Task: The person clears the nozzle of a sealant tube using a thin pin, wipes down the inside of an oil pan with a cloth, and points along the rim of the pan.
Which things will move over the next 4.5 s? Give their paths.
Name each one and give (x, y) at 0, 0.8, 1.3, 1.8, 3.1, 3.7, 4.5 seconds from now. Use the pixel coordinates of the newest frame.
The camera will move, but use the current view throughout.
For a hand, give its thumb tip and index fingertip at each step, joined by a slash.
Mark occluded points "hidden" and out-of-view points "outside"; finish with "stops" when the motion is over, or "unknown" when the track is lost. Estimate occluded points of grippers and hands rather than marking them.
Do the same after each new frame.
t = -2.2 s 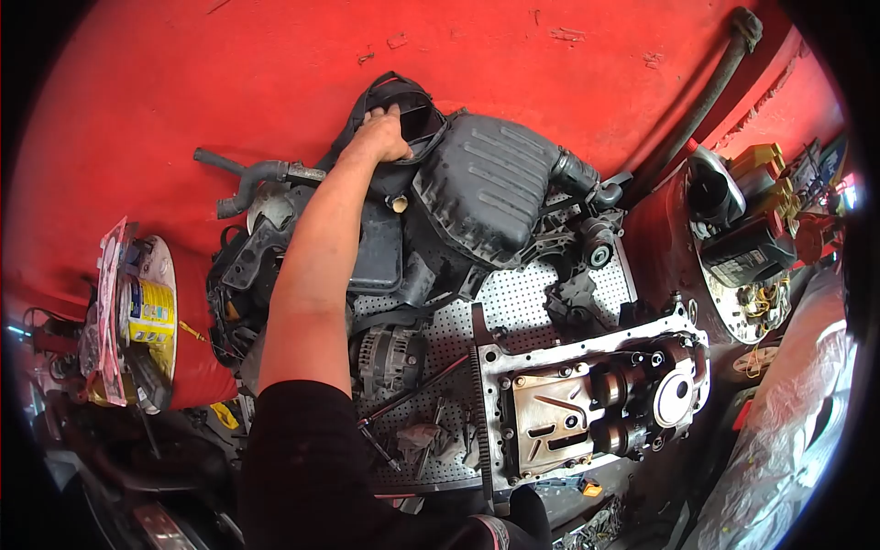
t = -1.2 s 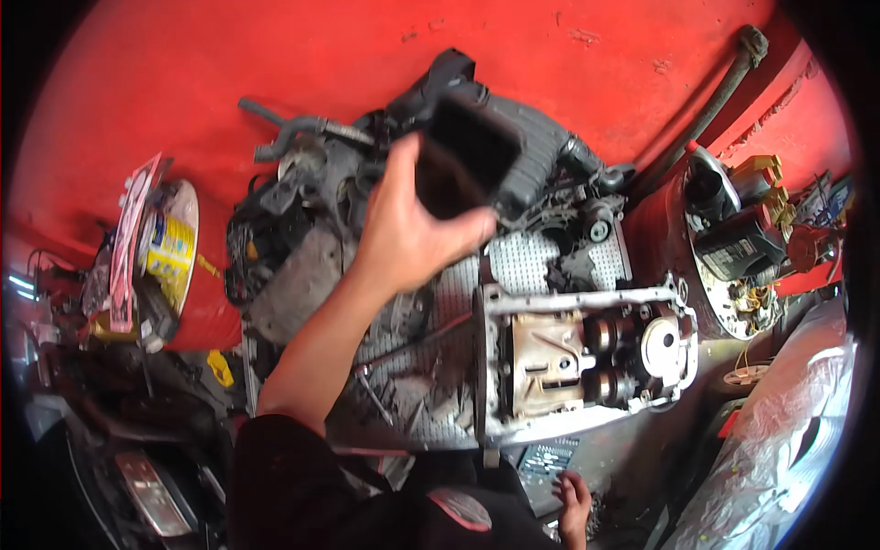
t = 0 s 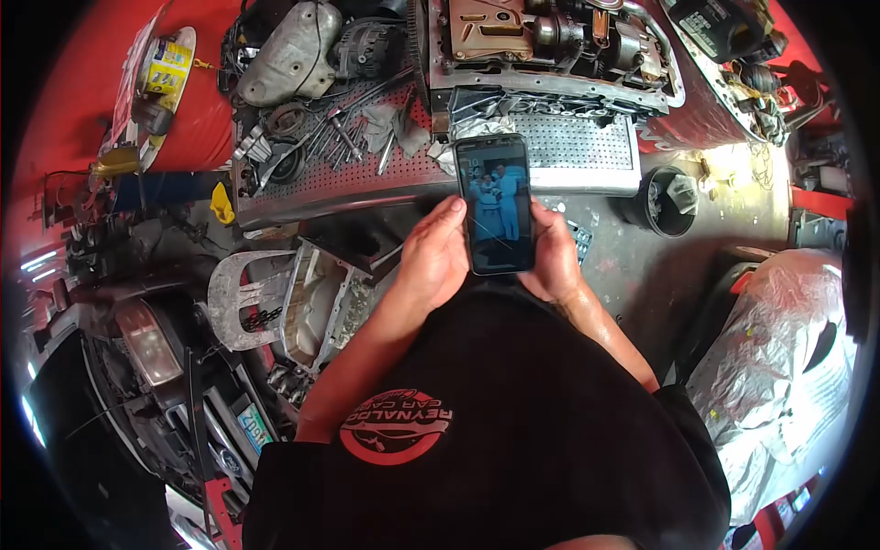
black smartphone: (496, 203) (465, 171) outside hidden hidden hidden hidden
left hand: (455, 200)/(484, 190) (430, 161)/(449, 156) outside outside (331, 21)/(316, 10) (494, 350)/(486, 330) (503, 361)/(514, 338)
right hand: (534, 204)/(494, 191) (511, 167)/(471, 163) (546, 278)/(538, 282) (476, 361)/(475, 363) (498, 352)/(496, 373) (512, 402)/(515, 397) (544, 378)/(548, 376)

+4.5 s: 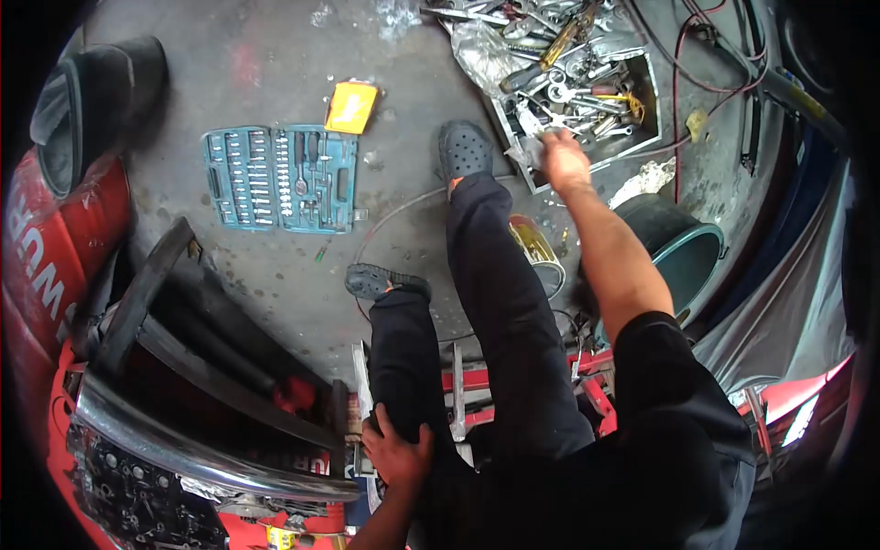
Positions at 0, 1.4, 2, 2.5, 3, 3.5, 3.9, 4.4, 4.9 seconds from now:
crumpled white sealant tube: (531, 151) (455, 527) outside outside outside outside outside outside outside
left hand: (422, 429)/(376, 407) (473, 535)/(464, 518) outside outside outside outside outside outside outside
right hand: (547, 155)/(545, 138) (457, 541)/(451, 530) outside outside unknown

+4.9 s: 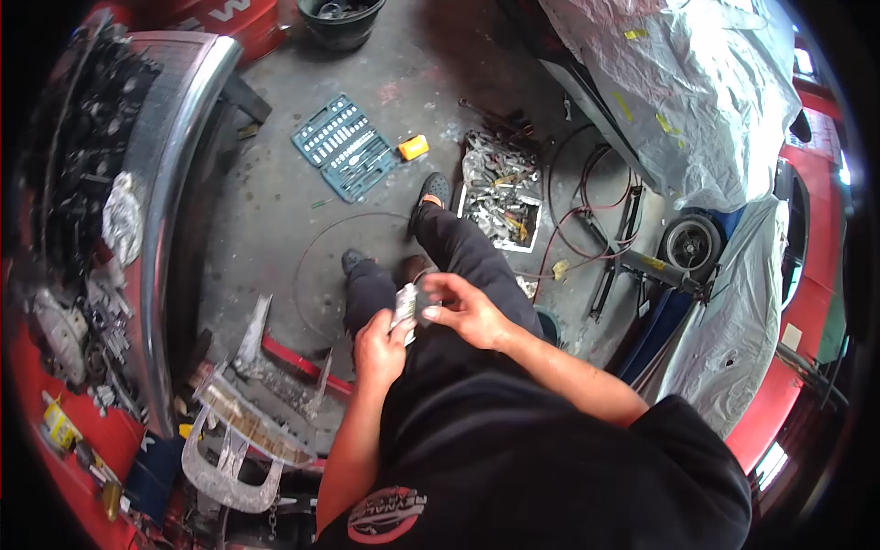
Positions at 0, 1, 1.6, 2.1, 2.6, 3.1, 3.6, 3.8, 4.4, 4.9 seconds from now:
crumpled white sealant tube: (404, 311) (355, 205) (354, 216) (369, 203) (449, 163) (444, 170) (292, 342) (255, 420) (292, 453) (299, 517)
small plastic sealant nozzle: hidden (569, 112) (569, 112) (550, 115) (524, 121) hidden hidden hidden hidden (301, 524)
left hand: (405, 320)/(394, 324) (371, 207)/(361, 219) (365, 213)/(354, 226) (376, 202)/(371, 210) (446, 173)/(443, 173) (445, 186)/(442, 188) (305, 356)/(302, 347) (279, 432)/(271, 425) (363, 470)/(357, 463) (304, 536)/(300, 534)
right hand: (431, 308)/(428, 283) (568, 128)/(575, 124) (559, 113)/(568, 113) (562, 119)/(566, 118) (517, 131)/(517, 131) (453, 182)/(447, 174) (317, 356)/(299, 342) (265, 429)/(252, 408) (286, 456)/(287, 450) (304, 519)/(292, 517)

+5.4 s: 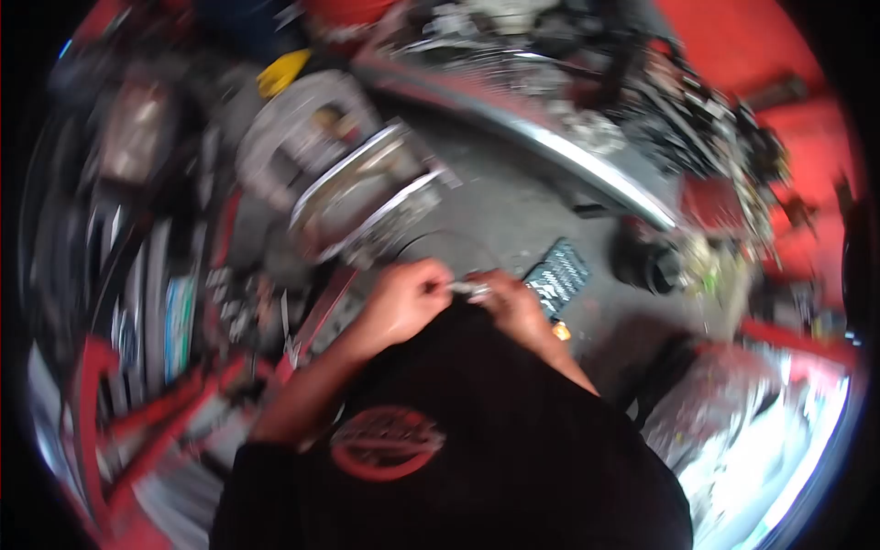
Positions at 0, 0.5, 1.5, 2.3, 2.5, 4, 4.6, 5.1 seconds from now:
crumpled white sealant tube: (476, 291) (492, 297) (440, 306) (432, 293) (438, 300) (538, 305) (528, 271) (519, 252)
small plastic sealant nozzle: (458, 287) (472, 302) (413, 304) (417, 291) (425, 296) (536, 290) hidden hidden
left hand: (441, 291)/(443, 286) (454, 312)/(452, 307) (391, 313)/(383, 309) (415, 303)/(426, 287) (423, 304)/(434, 292) (523, 296)/(521, 289) (461, 279)/(459, 273) (456, 256)/(455, 246)
right hand: (478, 298)/(473, 281) (493, 306)/(479, 295) (443, 312)/(434, 300) (412, 300)/(409, 287) (421, 302)/(417, 289) (533, 307)/(537, 307) (518, 268)/(525, 271) (512, 254)/(516, 254)

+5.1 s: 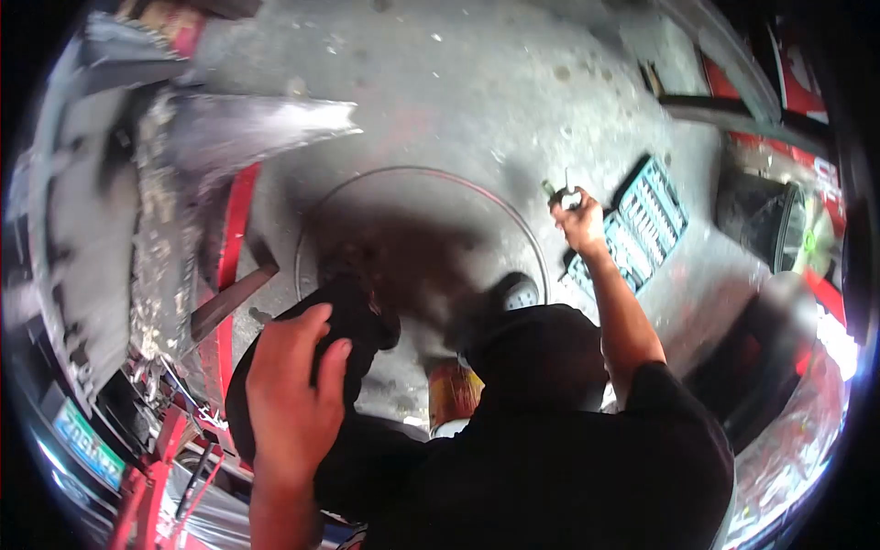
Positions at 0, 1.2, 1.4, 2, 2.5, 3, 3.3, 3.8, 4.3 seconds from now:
crumpled white sealant tube: (571, 201) (487, 545) (484, 538) (507, 537) (466, 510) (462, 495) (522, 454) (472, 465) (415, 472)
small plastic sealant nozzle: hidden hidden (459, 539) (441, 516) (429, 499) (438, 498) (447, 504) (351, 451) (344, 448)
thin pin-like screwdriver with green handle: (553, 192) outside outside outside (405, 499) (431, 500) (415, 503) (306, 438) (295, 442)
left hand: (342, 348)/(325, 309) outside (452, 536)/(432, 541) (454, 549)/outside (437, 503)/(438, 499) (443, 497)/(430, 499) (444, 508)/(454, 499) (347, 460)/(351, 444) (345, 458)/(338, 445)
right hand: (553, 208)/(561, 204) (472, 545)/(471, 534) (478, 540)/(471, 529) (472, 541)/(484, 527) (466, 510)/(455, 514) (470, 494)/(470, 499) (532, 442)/(536, 464) (645, 283)/(643, 279) (368, 467)/(367, 445)

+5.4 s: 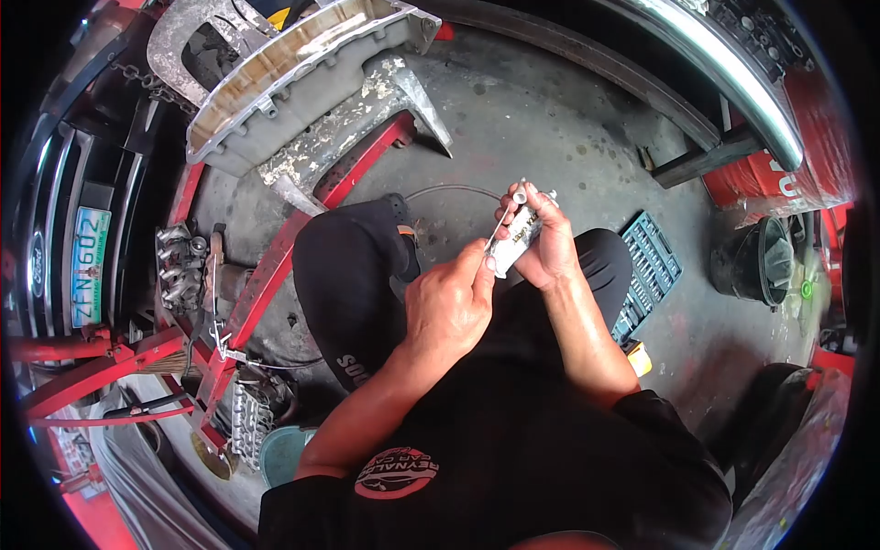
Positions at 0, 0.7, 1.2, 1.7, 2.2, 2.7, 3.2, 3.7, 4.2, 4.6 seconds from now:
crumpled white sealant tube: (514, 241) (526, 234) (528, 235) (522, 228) (525, 233) (525, 233) (537, 225) (533, 235) (529, 240) (536, 236)
small plastic sealant nozzle: (520, 197) (520, 201) (520, 202) (516, 202) (519, 207) (525, 204) (523, 208) (517, 219) (512, 224) (535, 209)
thin pin-like screwdriver with green handle: (492, 236) (501, 227) (504, 221) (506, 221) (513, 230) (513, 231) (497, 212) (501, 225) (499, 230) (514, 231)
left hand: (490, 261)/(483, 246) (502, 246)/(495, 239) (507, 234)/(509, 237) (508, 234)/(501, 227) (512, 243)/(509, 233) (512, 244)/(506, 238) (483, 240)/(485, 217) (484, 246)/(486, 228) (481, 251)/(484, 234) (502, 253)/(504, 232)
right hand: (533, 186)/(518, 192) (518, 201)/(510, 203) (519, 201)/(511, 206) (516, 201)/(507, 206) (529, 195)/(519, 201) (537, 193)/(525, 199) (524, 209)/(525, 200) (519, 224)/(517, 209) (517, 230)/(513, 217) (539, 209)/(535, 193)

